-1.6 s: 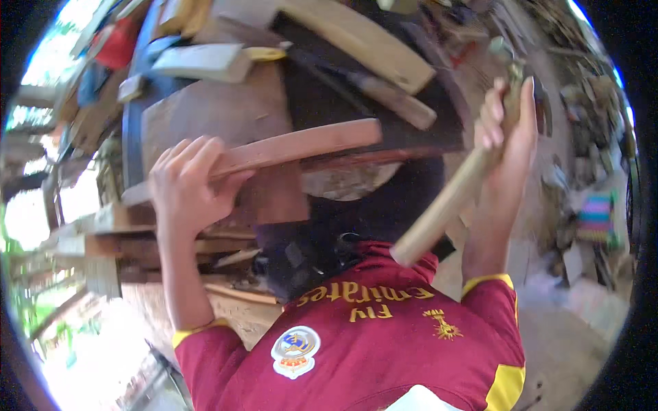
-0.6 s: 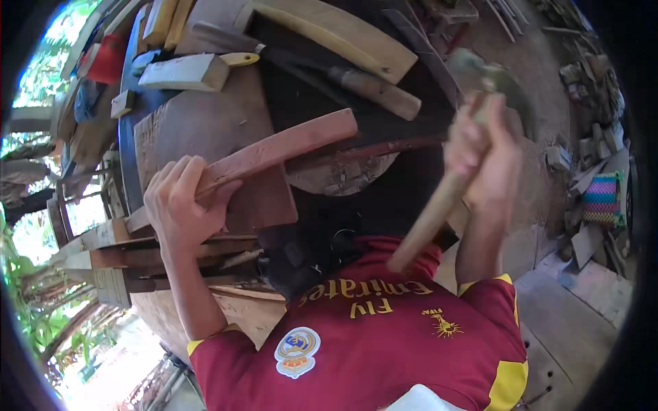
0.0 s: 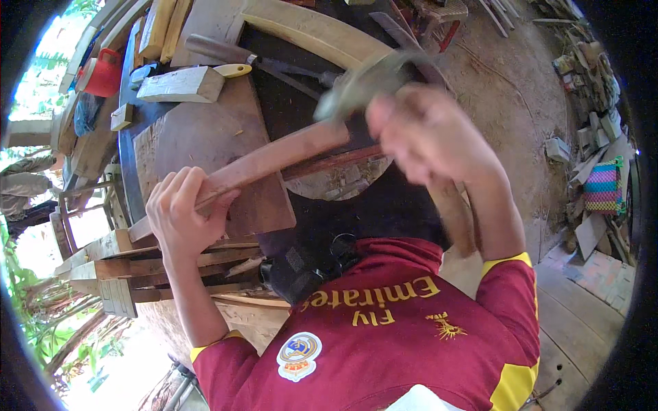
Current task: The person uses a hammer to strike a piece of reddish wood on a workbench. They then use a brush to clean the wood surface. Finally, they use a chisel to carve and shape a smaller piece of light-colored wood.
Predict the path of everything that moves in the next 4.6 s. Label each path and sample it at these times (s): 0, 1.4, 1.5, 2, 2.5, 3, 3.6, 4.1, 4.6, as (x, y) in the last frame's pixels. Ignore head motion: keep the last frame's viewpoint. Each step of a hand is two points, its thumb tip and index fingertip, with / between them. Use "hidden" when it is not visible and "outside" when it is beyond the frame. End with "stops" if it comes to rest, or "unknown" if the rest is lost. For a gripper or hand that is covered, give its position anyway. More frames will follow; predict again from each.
reddish wooden plank: (245, 171) (245, 173) (245, 173) (245, 169) (244, 167) (241, 150) (242, 165) (236, 157) (244, 154)
claw hammer with wooden handle: (422, 149) (471, 155) (472, 161) (455, 170) (456, 172) (462, 203) (430, 223) (465, 191) (398, 174)
right hand: (386, 98)/(387, 127) (482, 72)/(460, 98) (509, 82)/(478, 93) (477, 94)/(447, 116) (481, 98)/(452, 118) (467, 157)/(457, 179) (423, 241)/(412, 222) (467, 182)/(452, 180) (396, 143)/(377, 156)

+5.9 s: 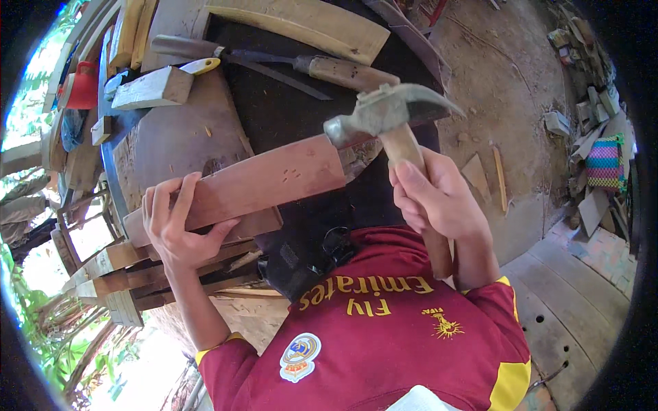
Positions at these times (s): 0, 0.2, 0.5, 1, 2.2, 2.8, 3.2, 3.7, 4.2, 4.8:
reddish wooden plank: (236, 192) (238, 191) (237, 188) (235, 158) (215, 152) (212, 154) (217, 149) (217, 146) (213, 149) (195, 189)
claw hammer with wooden handle: (413, 177) (439, 172) (410, 184) (439, 187) (425, 162) (377, 171) (421, 174) (387, 182) (405, 185) (459, 169)
left hand: (233, 216)/(197, 175) (232, 217)/(197, 176) (232, 215)/(197, 173) (219, 191)/(195, 158) (214, 179)/(175, 186) (216, 177)/(175, 182) (220, 172)/(180, 150) (217, 177)/(185, 139) (214, 180)/(179, 144) (176, 246)/(133, 236)
right hand: (417, 150)/(401, 172) (441, 139)/(420, 162) (394, 166)/(393, 184) (431, 166)/(424, 178) (425, 119)/(410, 135) (370, 142)/(368, 153) (413, 144)/(405, 159) (360, 164)/(361, 168) (381, 177)/(384, 180) (448, 151)/(444, 147)

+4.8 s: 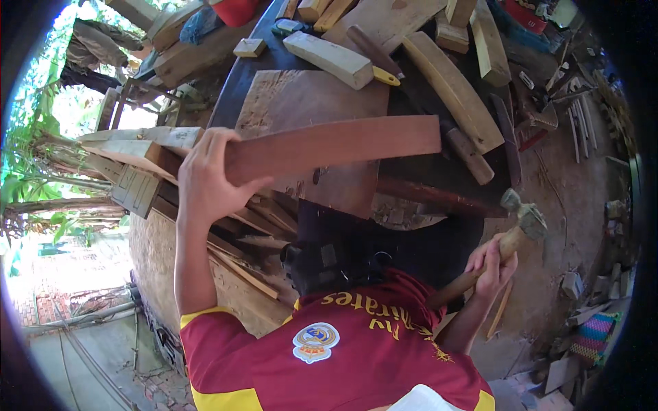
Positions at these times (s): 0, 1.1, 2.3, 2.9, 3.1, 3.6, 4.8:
reddish wooden plank: (314, 147) (311, 148) (331, 164) (301, 190) (297, 197) (317, 205) (275, 275)
claw hammer with wooden handle: (491, 260) (498, 243) (457, 98) (476, 94) stops
yellow-handled paintbrush: (381, 75) (381, 75) (381, 75) (386, 75) (379, 63) (388, 40) (282, 112)
left hand: (258, 175)/(234, 138) (224, 214)/(224, 199) (227, 193)/(226, 181) (178, 235)/(173, 219) (180, 241)/(177, 225) (210, 237)/(217, 217) (183, 280)/(187, 269)
right hand: (493, 241)/(491, 238) (487, 231)/(495, 227) (439, 88)/(450, 70) (395, 78)/(397, 68) (399, 72)/(403, 62) outside (275, 93)/(288, 89)

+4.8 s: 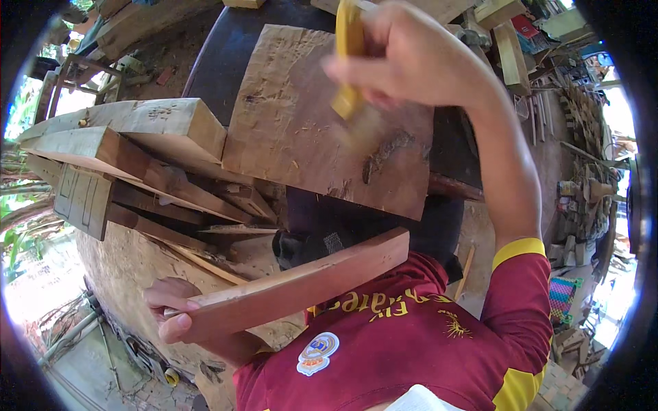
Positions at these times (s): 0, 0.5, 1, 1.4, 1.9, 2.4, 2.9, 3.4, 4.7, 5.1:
reddish wooden plank: (298, 289) (294, 294) (290, 295) (290, 297) (300, 310) (333, 329) (365, 343) (396, 352) (342, 264) (330, 176)
yellow-handled paintbrush: (350, 87) (318, 103) (277, 78) (292, 117) (386, 210) (390, 200) (342, 203) (310, 175) (428, 190) (444, 209)
left hand: (183, 323)/(184, 308) (184, 322)/(191, 309) (185, 319)/(194, 306) (185, 321)/(191, 310) (190, 341)/(198, 332) (213, 361)/(225, 353) (241, 379)/(251, 370) (265, 396)/(276, 384) (118, 286)/(111, 275) (144, 224)/(158, 210)
right hand: (332, 57)/(348, 56) (296, 81)/(321, 86) (260, 73)/(280, 68) (281, 112)/(305, 102) (399, 211)/(402, 200) (389, 204)/(386, 199) (352, 190)/(347, 181) (320, 172)/(317, 164) (433, 218)/(438, 207) (456, 222)/(459, 215)

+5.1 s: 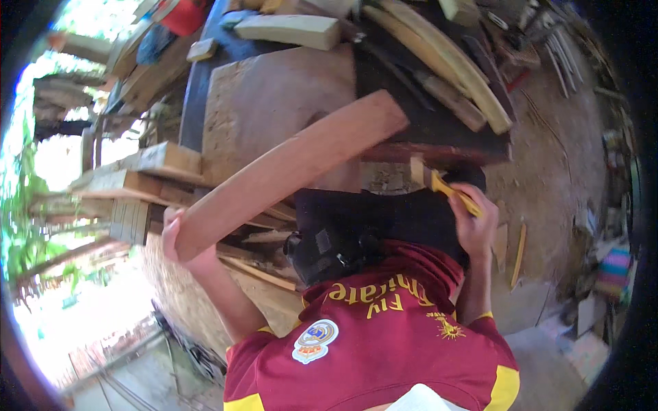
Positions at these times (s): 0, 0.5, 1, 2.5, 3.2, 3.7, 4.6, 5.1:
reddish wooden plank: (288, 170) (306, 155) (321, 139) stops
yellow-handled paintbrush: (438, 183) (456, 180) (474, 141) (393, 103) (399, 101) (412, 87) stops
left hand: (166, 225)/(175, 215) (202, 190)/(209, 179) (228, 178)/(218, 173) outside (250, 14)/(236, 13) (272, 8)/outside (255, 19)/(247, 14) (258, 17)/(250, 11)
right hand: (456, 196)/(459, 187) (500, 219)/(501, 199) (493, 192)/(499, 171) (407, 155)/(411, 129) (405, 164)/(409, 122) (426, 172)/(446, 122) (442, 272)/(438, 278) (443, 274)/(440, 280)

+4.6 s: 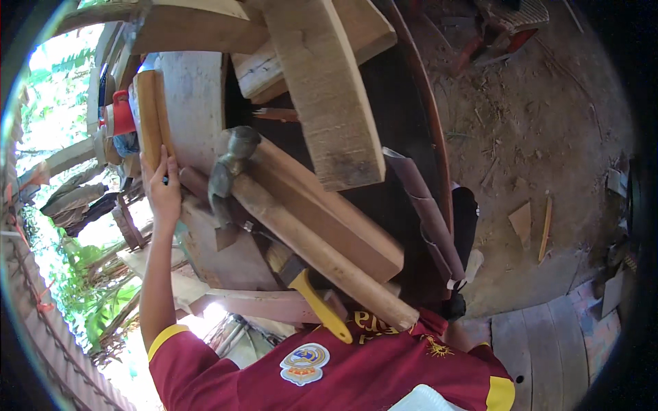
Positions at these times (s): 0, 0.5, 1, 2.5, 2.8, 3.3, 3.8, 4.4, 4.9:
wide light wooden board: (193, 108) (193, 108) (193, 108) (193, 108) (213, 77) (181, 94) (192, 86) (215, 69) (215, 69)
thin small wooden strip: (136, 124) (136, 124) (136, 124) (136, 124) (136, 124) (136, 124) (136, 124) (138, 116) (139, 110)
left hand: (172, 157)/(165, 145) (174, 151)/(165, 140) (184, 127)/(176, 115) (196, 25)/(180, 18) (253, 8)/(195, 0) (136, 46)/(148, 55) (151, 33)/(162, 36) (155, 86)/(146, 80) (156, 118)/(152, 111)
right hand: (451, 273)/(449, 277) (454, 273)/(452, 276) (464, 256)/(461, 257) (468, 190)/(486, 178) (470, 192)/(489, 181) (467, 191)/(486, 180) (469, 190)/(490, 179) (476, 188)/(497, 177) (479, 188)/(500, 177)

